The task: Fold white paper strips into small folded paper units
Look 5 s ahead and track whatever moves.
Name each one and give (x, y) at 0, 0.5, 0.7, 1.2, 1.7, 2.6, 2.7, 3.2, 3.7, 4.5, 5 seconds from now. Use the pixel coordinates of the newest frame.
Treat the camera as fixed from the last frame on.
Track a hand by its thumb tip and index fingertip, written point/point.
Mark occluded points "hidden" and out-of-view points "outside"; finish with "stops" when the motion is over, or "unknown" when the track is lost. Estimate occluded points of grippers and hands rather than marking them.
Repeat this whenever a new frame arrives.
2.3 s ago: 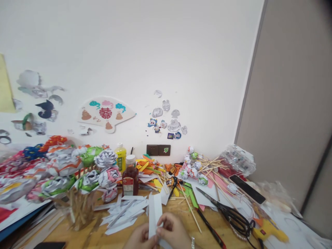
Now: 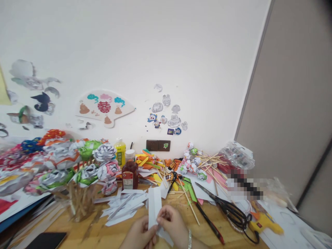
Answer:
white paper strip: (155, 208) (155, 209) (155, 208) (159, 203) (150, 198) (155, 226) (156, 229) (157, 232) (154, 236) stops
left hand: (161, 222)/(159, 227) (162, 223)/(160, 229) (161, 223)/(159, 228) (156, 215)/(153, 224) (145, 207)/(144, 214) (150, 209)/(148, 208) (152, 212)/(151, 210) (152, 214)/(149, 225) (153, 220)/(151, 229) (153, 217)/(151, 227) (155, 221)/(152, 231)
right hand: (158, 220)/(158, 219) (158, 222)/(158, 219) (158, 219)/(159, 217) (158, 213)/(158, 214) (173, 196)/(170, 199) (160, 215)/(158, 214) (156, 221)/(155, 211) (158, 220)/(153, 212) (158, 223)/(151, 221) (158, 221)/(156, 230) (157, 225)/(156, 234)

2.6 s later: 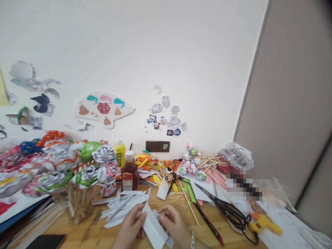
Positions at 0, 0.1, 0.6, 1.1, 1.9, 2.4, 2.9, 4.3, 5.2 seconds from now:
white paper strip: (154, 228) (155, 231) (157, 233) (154, 237) (154, 239) (154, 239) (155, 238) (157, 233) (155, 211)
left hand: (149, 210)/(148, 210) (152, 214)/(150, 211) (151, 216)/(149, 227) (153, 221)/(151, 231) (153, 218)/(151, 228) (154, 223)/(152, 232) (156, 222)/(151, 233) (156, 223)/(153, 237) (158, 224)/(157, 242)
right hand: (159, 216)/(157, 216) (156, 222)/(154, 212) (157, 221)/(153, 214) (157, 224)/(151, 223) (157, 222)/(155, 231) (157, 226)/(155, 236) (156, 224)/(154, 232) (158, 220)/(160, 230) (161, 212)/(161, 218)

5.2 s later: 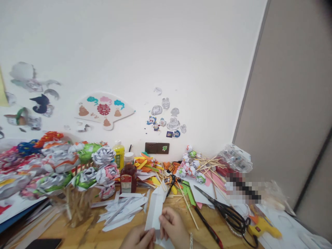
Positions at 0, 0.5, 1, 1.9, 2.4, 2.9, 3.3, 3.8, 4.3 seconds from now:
white paper strip: (154, 214) (155, 216) (154, 211) (154, 217) (154, 217) (154, 218) (154, 218) (153, 218) (149, 230)
left hand: (157, 227)/(156, 246) (154, 222)/(154, 233) (153, 220)/(153, 232) (159, 231)/(159, 234) (159, 229)/(159, 235) (159, 230)/(159, 237) (159, 233)/(160, 237) (160, 234)/(160, 240) (149, 214)/(147, 223)
right hand: (160, 215)/(160, 221) (158, 221)/(159, 219) (156, 230)/(153, 229) (158, 228)/(156, 225) (157, 229)/(156, 223) (158, 229)/(158, 227) (158, 231)/(157, 228) (158, 224)/(156, 222) (155, 234)/(154, 230)

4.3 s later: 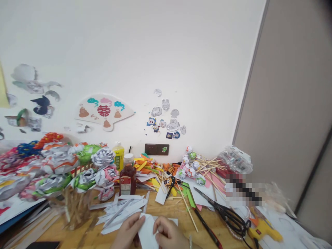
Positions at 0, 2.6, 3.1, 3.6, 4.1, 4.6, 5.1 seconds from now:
white paper strip: (148, 232) (154, 237) (154, 239) stops
left hand: (148, 216)/(146, 225) (154, 224)/(149, 235) stops
right hand: (154, 237)/(154, 233) (156, 230)/(155, 223) (158, 229)/(151, 232) (159, 230)/(152, 233) (160, 233)/(153, 235) stops

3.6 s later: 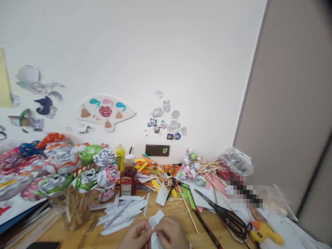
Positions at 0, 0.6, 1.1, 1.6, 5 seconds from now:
right hand: (160, 231)/(153, 234) (160, 234)/(154, 236) (160, 237)/(154, 239) (161, 235)/(154, 238) (155, 233)/(157, 243)

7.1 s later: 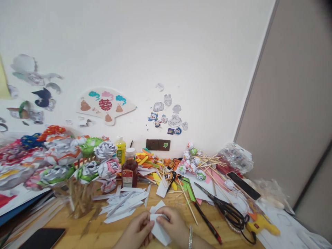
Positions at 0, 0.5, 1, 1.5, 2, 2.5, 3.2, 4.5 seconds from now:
white paper strip: (160, 230) (156, 234) (153, 236) (156, 235) stops
right hand: (157, 218)/(154, 218) (155, 225)/(150, 217) (159, 227)/(151, 223) (161, 224)/(154, 223) (159, 222)/(156, 222) (160, 225)/(154, 225) (160, 224)/(155, 224) (157, 224)/(156, 227)

